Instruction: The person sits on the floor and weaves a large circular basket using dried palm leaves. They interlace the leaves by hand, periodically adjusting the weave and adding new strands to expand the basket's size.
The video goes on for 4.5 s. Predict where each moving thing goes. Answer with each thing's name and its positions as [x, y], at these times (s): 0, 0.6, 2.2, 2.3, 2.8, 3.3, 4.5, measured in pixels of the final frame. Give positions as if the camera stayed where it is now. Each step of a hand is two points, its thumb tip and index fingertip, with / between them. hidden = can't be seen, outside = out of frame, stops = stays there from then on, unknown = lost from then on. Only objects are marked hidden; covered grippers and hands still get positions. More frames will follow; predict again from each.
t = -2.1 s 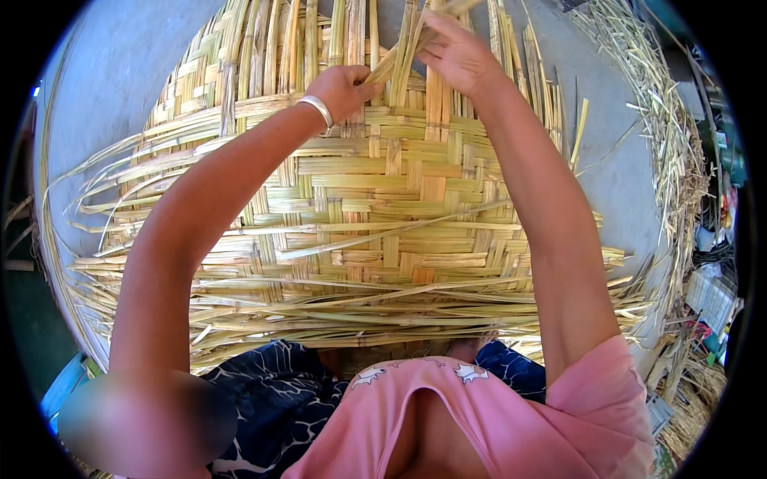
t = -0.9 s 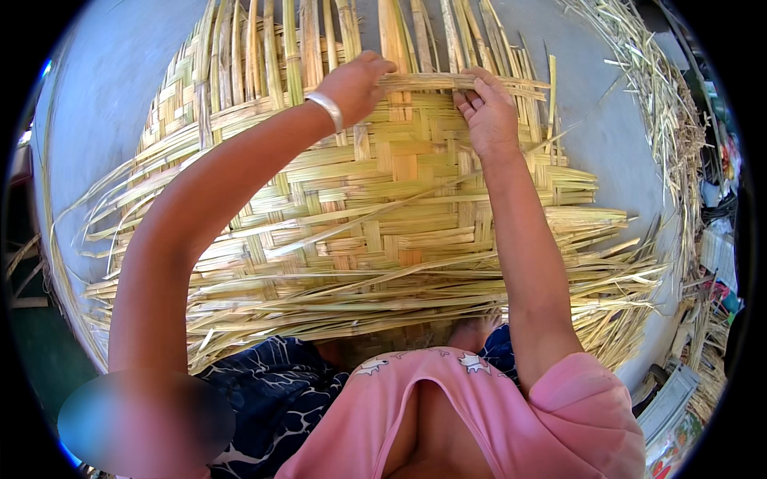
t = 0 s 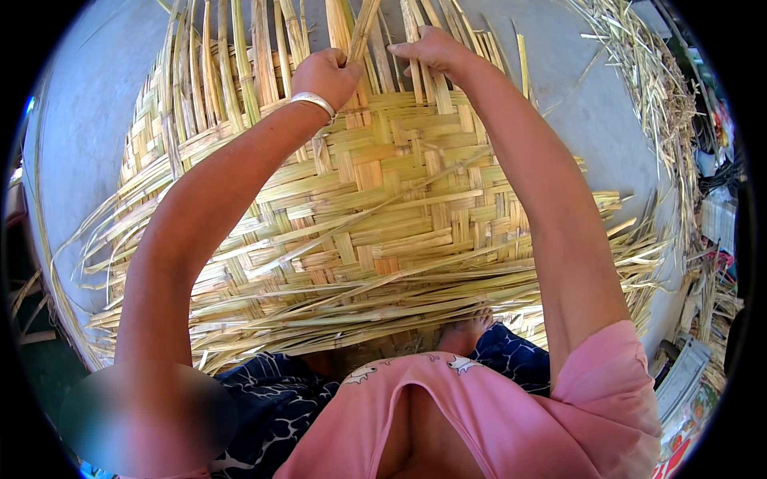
short flat dried leaf strip: [362, 34] [375, 39] [397, 82] [398, 82] [397, 87] [403, 85] [475, 67]
left hand: [361, 63]/[341, 72] [364, 69]/[348, 75] [364, 120]/[361, 86] [364, 121]/[361, 86] [365, 124]/[364, 98] [363, 120]/[364, 87] [461, 81]/[440, 77]
right hand: [391, 52]/[407, 49] [401, 50]/[401, 44] [461, 71]/[457, 57] [463, 71]/[458, 56] [465, 91]/[459, 69] [472, 69]/[473, 61] [496, 59]/[489, 53]

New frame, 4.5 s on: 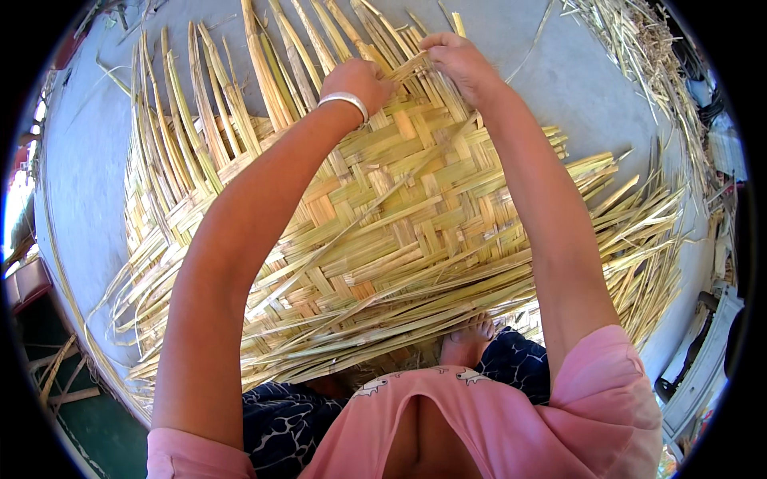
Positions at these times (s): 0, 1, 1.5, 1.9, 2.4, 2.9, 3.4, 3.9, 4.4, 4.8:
short flat dried leaf strip: [407, 67] [372, 50] [378, 83] [384, 95] [384, 95] [384, 95] [384, 95] hidden hidden hidden
left hand: [396, 86]/[376, 89] [375, 76]/[369, 82] [373, 75]/[369, 80] [380, 119]/[375, 93] [395, 126]/[375, 93] [420, 125]/[382, 87] [423, 127]/[382, 87] [310, 197]/[306, 163] [149, 243]/[149, 240] [135, 236]/[139, 240]
right hand: [427, 51]/[421, 47] [387, 43]/[388, 44] [393, 51]/[391, 47] [393, 66]/[389, 65] [391, 75]/[387, 68] [385, 69]/[388, 57] [390, 69]/[393, 59] [339, 134]/[327, 101] [340, 153]/[325, 127] [359, 146]/[341, 121]

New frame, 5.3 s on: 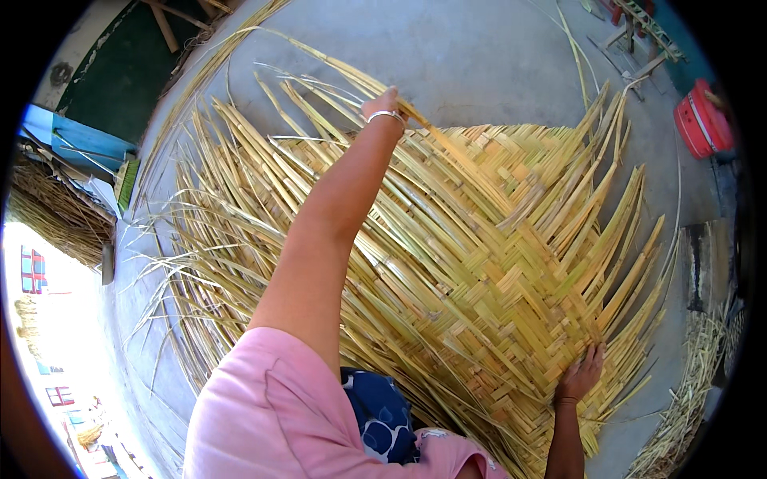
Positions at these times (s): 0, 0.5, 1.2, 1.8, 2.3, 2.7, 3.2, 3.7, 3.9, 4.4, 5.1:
long flat dried leaf strip: [405, 108] [320, 28] hidden hidden [691, 396] [696, 376] [691, 412] [619, 283] [570, 273] [617, 385] [606, 330]
left hand: [390, 86]/[388, 94] [267, 18]/[279, 14] [636, 334]/[635, 313] [617, 340]/[611, 329] [599, 379]/[600, 365] [604, 325]/[601, 310] [604, 252]/[604, 252] [634, 232]/[611, 178] [634, 243]/[616, 251] [539, 354]/[521, 352] [429, 202]/[419, 206]
right hand: [581, 361]/[595, 343] [579, 356]/[594, 339] [701, 336]/[690, 291] [662, 447]/[646, 432] [686, 378]/[681, 367] [672, 380]/[664, 380] [661, 421]/[646, 451] [516, 349]/[489, 338] [445, 338]/[424, 335] [654, 406]/[666, 372] [657, 415]/[662, 400]

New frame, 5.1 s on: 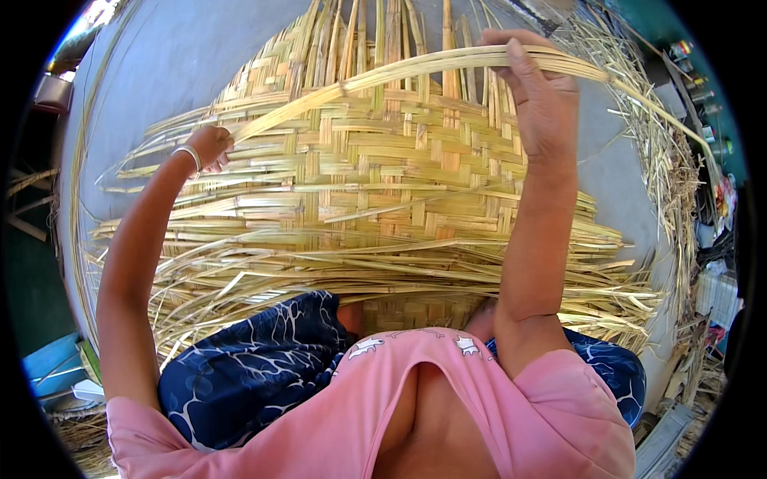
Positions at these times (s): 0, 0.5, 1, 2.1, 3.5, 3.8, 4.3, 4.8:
long flat dried leaf strip: [401, 69] [372, 108] [332, 105] [406, 103] [389, 100] [390, 104] [393, 121] [401, 117]
long greenish leaf strip: hidden hidden [381, 40] [381, 40] [381, 40] outside outside outside
left hand: [230, 141]/[229, 150] [243, 139]/[243, 138] [250, 124]/[257, 113] [358, 55]/[347, 52] [370, 15]/[376, 23] [378, 10]/[376, 10] outside outside
right hand: [517, 43]/[501, 32] [510, 97]/[498, 103] [386, 117]/[387, 105] [424, 97]/[422, 102] [381, 47]/[378, 49] [385, 57]/[380, 56] [380, 64]/[380, 66] [384, 73]/[385, 74]

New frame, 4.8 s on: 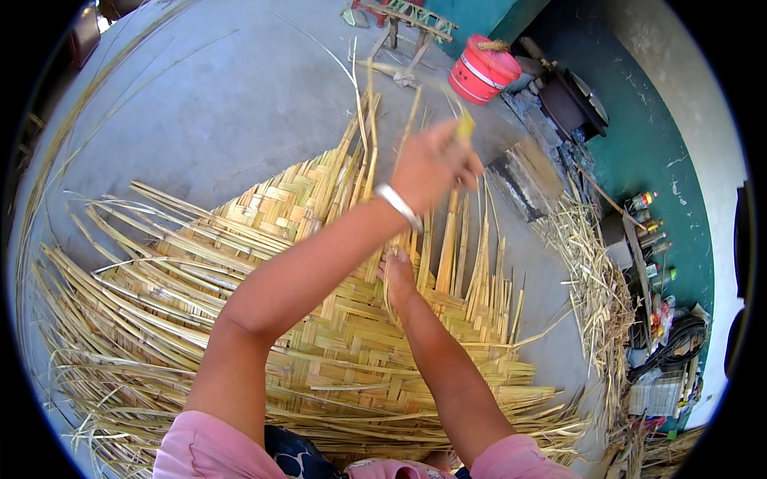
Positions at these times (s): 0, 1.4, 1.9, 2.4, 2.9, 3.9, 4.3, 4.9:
long flat dried leaf strip: [388, 293] [390, 251] [327, 240] [319, 242] [315, 239] [386, 269] [429, 280] [432, 281]
long greenish leaf strip: [463, 120] [381, 217] [377, 218] [377, 218] [377, 218] [377, 218] hidden hidden
left hand: [470, 148]/[477, 138] [358, 180]/[360, 182] [279, 216]/[278, 216] [278, 224]/[279, 224] [268, 212]/[270, 216] [342, 270]/[346, 252] [386, 272]/[393, 259] [385, 270]/[381, 263]
right hand: [385, 248]/[382, 245] [381, 241]/[373, 237] [391, 264]/[398, 271] [392, 262]/[402, 270] [394, 263]/[402, 263] [421, 286]/[416, 289] [487, 291]/[481, 289] [468, 289]/[461, 291]

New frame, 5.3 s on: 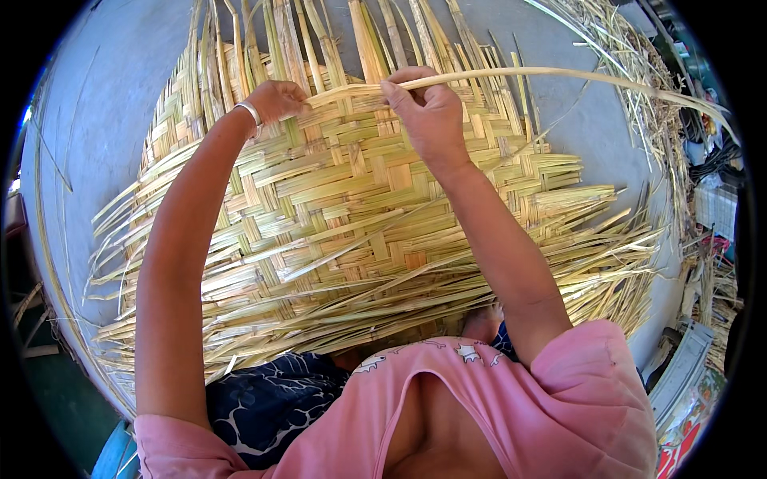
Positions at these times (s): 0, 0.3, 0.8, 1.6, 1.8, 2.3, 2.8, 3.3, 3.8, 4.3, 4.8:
long flat dried leaf strip: [366, 89] [366, 91] [366, 87] [360, 74] [351, 83] [270, 57] [284, 70] [314, 88] [336, 95] [356, 90] [368, 82]
long greenish leaf strip: hidden hidden hidden hidden hidden [315, 16] [326, 34] [330, 50] stops
left hand: [307, 109]/[300, 105] [310, 106]/[303, 103] [313, 104]/[303, 104] [313, 107]/[304, 100] [313, 105]/[302, 101] [303, 95]/[290, 98] [306, 95]/[296, 94] [312, 102]/[307, 101] [303, 105]/[299, 88] [309, 133]/[303, 105] [314, 130]/[307, 103]
right hand: [392, 84]/[395, 80] [412, 72]/[414, 80] [403, 67]/[413, 75] [434, 38]/[430, 40] [353, 11]/outside [314, 45]/[329, 39] [309, 50]/[315, 49] [309, 36]/[306, 35] [364, 84]/[367, 71] [404, 32]/[385, 51] outside/[445, 14]

